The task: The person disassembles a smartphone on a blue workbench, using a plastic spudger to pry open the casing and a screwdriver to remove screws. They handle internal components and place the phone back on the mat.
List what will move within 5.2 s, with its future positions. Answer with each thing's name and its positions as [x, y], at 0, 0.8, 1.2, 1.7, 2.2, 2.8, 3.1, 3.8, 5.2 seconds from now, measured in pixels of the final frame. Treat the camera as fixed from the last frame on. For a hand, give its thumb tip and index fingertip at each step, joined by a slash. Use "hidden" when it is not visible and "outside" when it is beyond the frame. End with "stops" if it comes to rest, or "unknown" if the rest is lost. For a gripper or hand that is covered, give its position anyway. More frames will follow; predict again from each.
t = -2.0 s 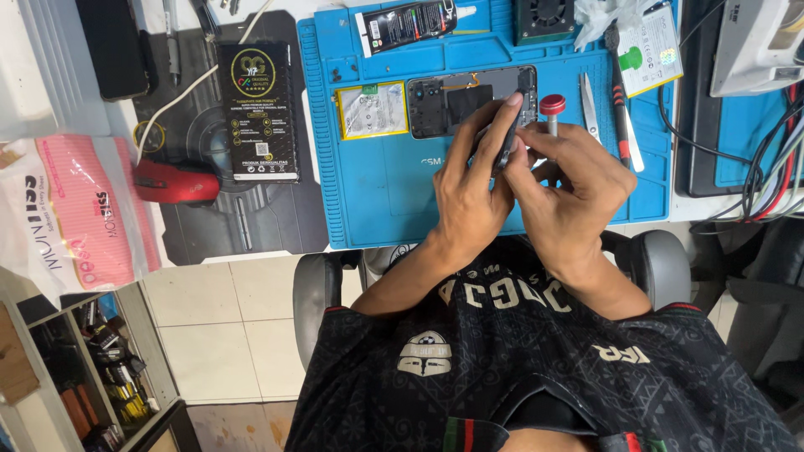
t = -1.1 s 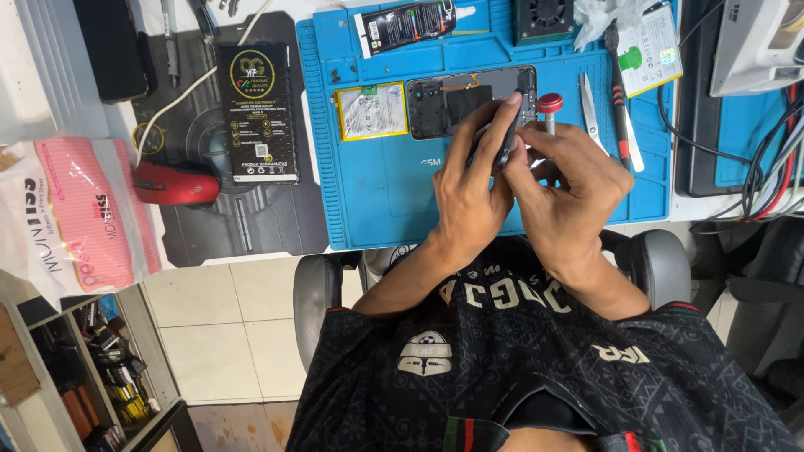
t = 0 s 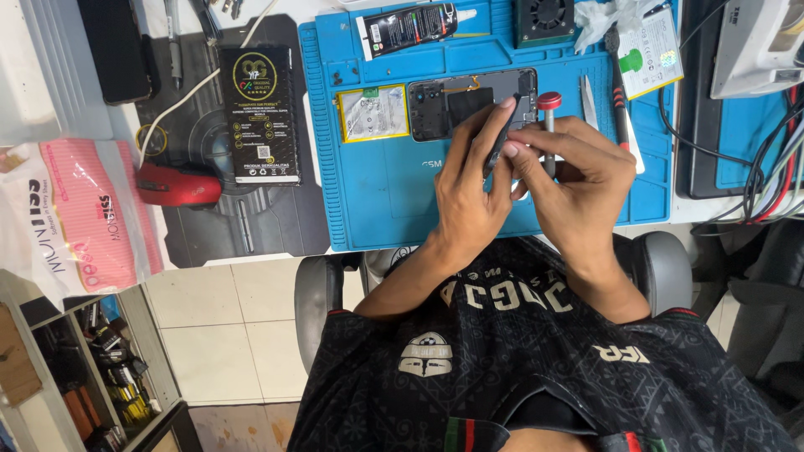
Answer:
opened smartphone chassis: [499, 144] [495, 141] [490, 157] [494, 169] [491, 167] [489, 166] [492, 170] [495, 170] [497, 208]
red-capped precision screwdriver: [549, 122] [543, 121] [541, 133] [538, 138] [537, 122] [543, 113] [543, 109] [547, 110] [531, 93]
left hand: [504, 147]/[505, 102] [503, 145]/[501, 96] [502, 150]/[498, 103] [509, 154]/[505, 113] [506, 151]/[497, 114] [505, 149]/[496, 114] [502, 152]/[497, 113] [505, 154]/[500, 116] [509, 179]/[526, 157]
right hand: [507, 146]/[512, 130] [512, 136]/[517, 123] [518, 141]/[514, 130] [510, 138]/[513, 125] [512, 116]/[518, 116] [513, 117]/[521, 115] [506, 123]/[513, 113] [520, 117]/[521, 120] [521, 131]/[506, 124]

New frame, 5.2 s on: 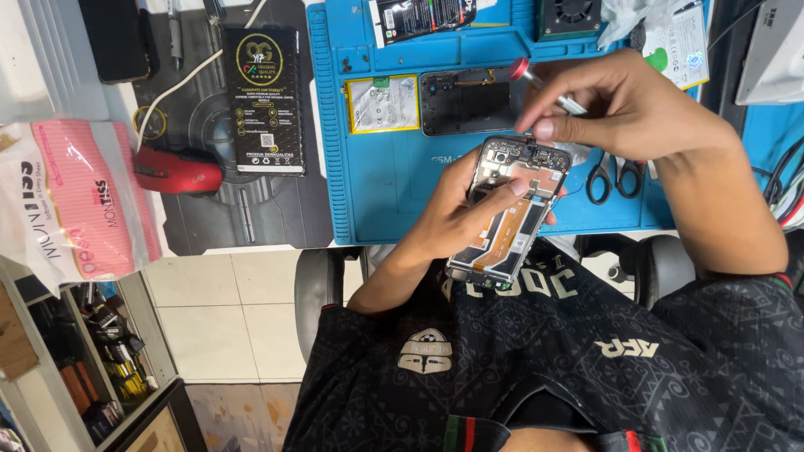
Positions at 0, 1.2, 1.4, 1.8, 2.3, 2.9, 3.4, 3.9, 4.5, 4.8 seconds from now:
opened smartphone chassis: [507, 211] [487, 225] [489, 226] [495, 228] [497, 231] [489, 232] [486, 232] [485, 238] stops
red-capped precision screwdriver: [550, 92] [529, 127] [528, 127] [537, 125] [534, 127] [544, 141] [531, 155] [545, 160] [519, 167] [517, 172]
left hand: [522, 182]/[541, 159] [524, 201]/[540, 183] [518, 205]/[539, 175] [531, 206]/[550, 181] [534, 213]/[549, 195] [523, 209]/[541, 194] [525, 204]/[537, 191] [524, 210]/[546, 195] [526, 213]/[540, 209] [521, 215]/[539, 204]
right hand: [536, 132]/[521, 124] [557, 191]/[521, 173] [557, 188]/[529, 168] [571, 184]/[548, 166] [577, 189]/[556, 166] [573, 190]/[547, 171] [574, 192]/[547, 173] [573, 210]/[548, 184] [563, 218]/[549, 190] [558, 221]/[541, 192]

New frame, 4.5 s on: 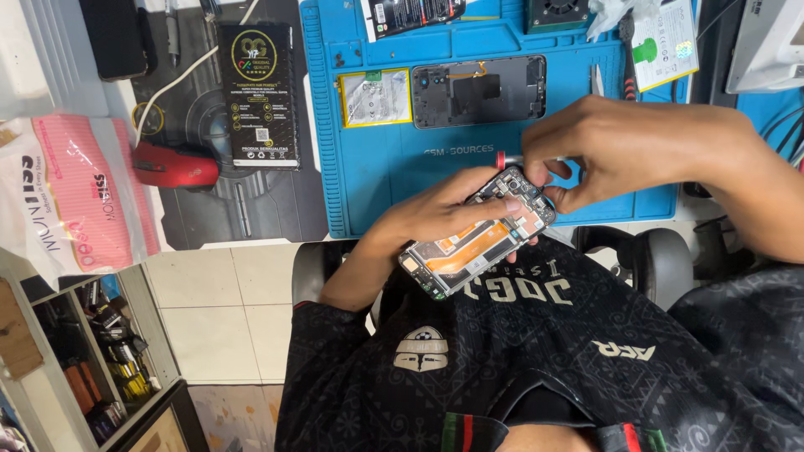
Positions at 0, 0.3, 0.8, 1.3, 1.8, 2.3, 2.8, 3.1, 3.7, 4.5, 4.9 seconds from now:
opened smartphone chassis: [477, 232] [476, 234] [478, 229] [478, 227] [480, 226] [477, 224] [475, 230] [475, 221] [434, 164] [451, 156] [494, 158]
red-capped precision screwdriver: [515, 159] [513, 165] [536, 156] [536, 150] [536, 143] [541, 137] [546, 128] [591, 94] [573, 69] [587, 63] [601, 123]
left hand: [523, 206]/[536, 202] [517, 208]/[535, 197] [516, 204]/[534, 194] [516, 199]/[538, 185] [512, 199]/[532, 195] [511, 198]/[533, 191] [510, 208]/[536, 199] [508, 198]/[545, 170] [426, 118]/[446, 102] [422, 113]/[459, 96] [432, 107]/[502, 75]
right hand: [560, 211]/[545, 182] [554, 214]/[538, 185] [563, 214]/[539, 181] [557, 200]/[539, 169] [544, 180]/[548, 168] [542, 177]/[548, 163] [543, 164]/[551, 151] [569, 135]/[582, 114] [548, 101]/[556, 93] [570, 97]/[572, 86] [558, 149]/[571, 132]

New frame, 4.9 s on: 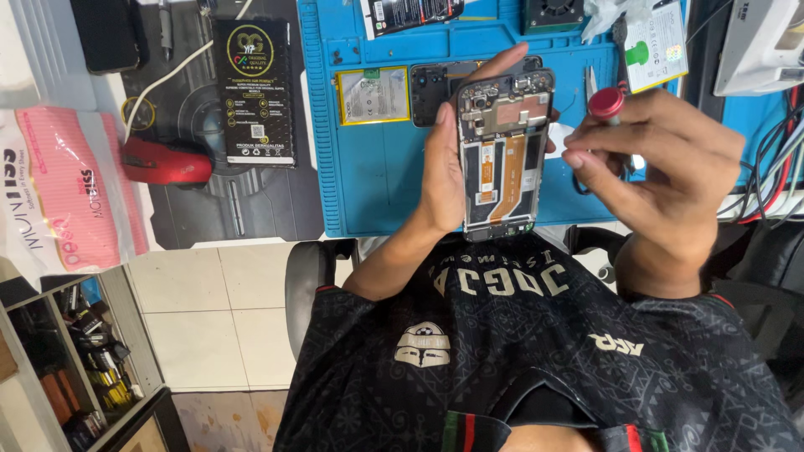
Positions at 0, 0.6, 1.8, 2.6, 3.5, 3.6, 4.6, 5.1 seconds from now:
opened smartphone chassis: [504, 156] [520, 154] [517, 117] [508, 117] [500, 118] [495, 118] [496, 118] [488, 122]
red-capped precision screwdriver: [614, 122] [588, 126] [559, 145] [533, 147] [540, 119] [546, 107] [528, 133] [573, 63]
left hand: [443, 104]/[512, 73] [489, 138]/[513, 59] [487, 168]/[510, 72] [472, 203]/[486, 76] [454, 181]/[472, 66] [443, 174]/[467, 63] [442, 178]/[469, 67] [417, 156]/[454, 68]
right hand: [570, 147]/[584, 130] [540, 150]/[559, 127] [510, 160]/[525, 139] [499, 162]/[514, 143] [501, 146]/[517, 128] [506, 139]/[524, 121] [492, 139]/[504, 124] [532, 97]/[542, 95]

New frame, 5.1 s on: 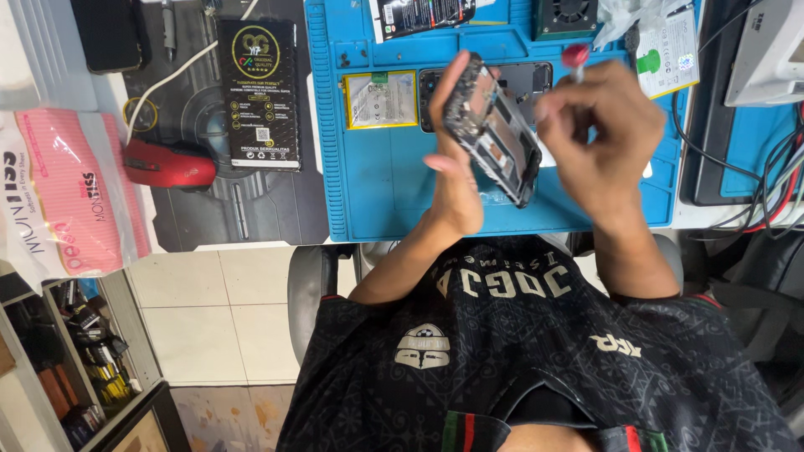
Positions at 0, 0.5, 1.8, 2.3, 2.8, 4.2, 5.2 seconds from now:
opened smartphone chassis: [492, 129] [449, 155] [476, 172] [481, 168] [477, 168] [476, 147] [447, 137]
red-capped precision screwdriver: [578, 72] [540, 68] [528, 120] [532, 122] [527, 121] [559, 120] [586, 102]
black smartphone: [112, 34] [112, 34] [112, 34] [103, 47] [94, 62] [103, 51] [103, 51]
left hand: [421, 163]/[459, 74] [396, 173]/[399, 115] [430, 211]/[423, 134] unknown
right hand: [536, 105]/[546, 103] [530, 97]/[531, 93] [506, 204]/[521, 140] [507, 206]/[523, 142] [508, 206]/[523, 139] [488, 201]/[527, 134] [564, 134]/[551, 130]

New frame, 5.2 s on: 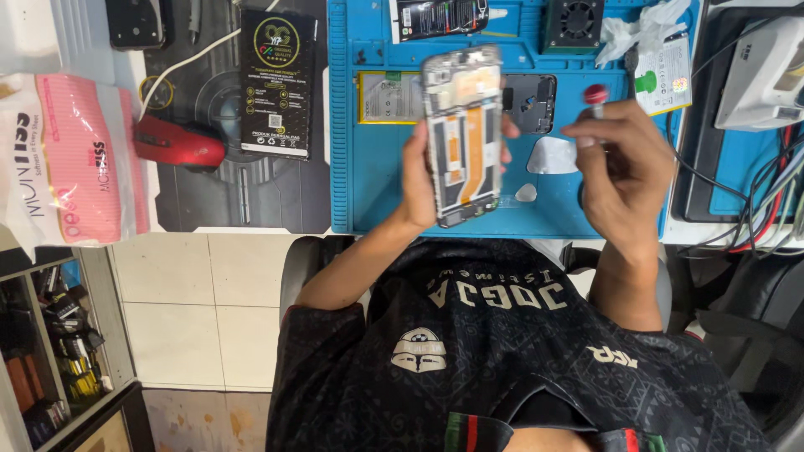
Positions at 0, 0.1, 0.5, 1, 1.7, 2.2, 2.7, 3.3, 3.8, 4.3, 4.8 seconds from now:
opened smartphone chassis: [464, 136] [486, 137] [522, 123] [519, 122] [518, 124] [533, 149] [538, 158] [541, 162] stops
red-capped precision screwdriver: [598, 110] [612, 114] [556, 135] [552, 135] [544, 141] [641, 151] [691, 150] [689, 151] [682, 150] [683, 147] [682, 143]
left hand: [414, 117]/[495, 108] [438, 123]/[514, 118] [485, 142]/[527, 111] [482, 140]/[521, 97] [473, 130]/[541, 108] [478, 122]/[550, 131] [483, 118]/[585, 131] [485, 123]/[585, 135] [485, 125]/[585, 136] [486, 137]/[580, 144] [485, 144]/[576, 146]
right hand: [575, 141]/[564, 135] [566, 149]/[568, 143] [507, 172]/[521, 155] [513, 165]/[523, 159] [496, 181]/[509, 152] [572, 177]/[589, 166] [612, 174]/[628, 164] [612, 174]/[627, 166] [607, 169]/[625, 164] stops

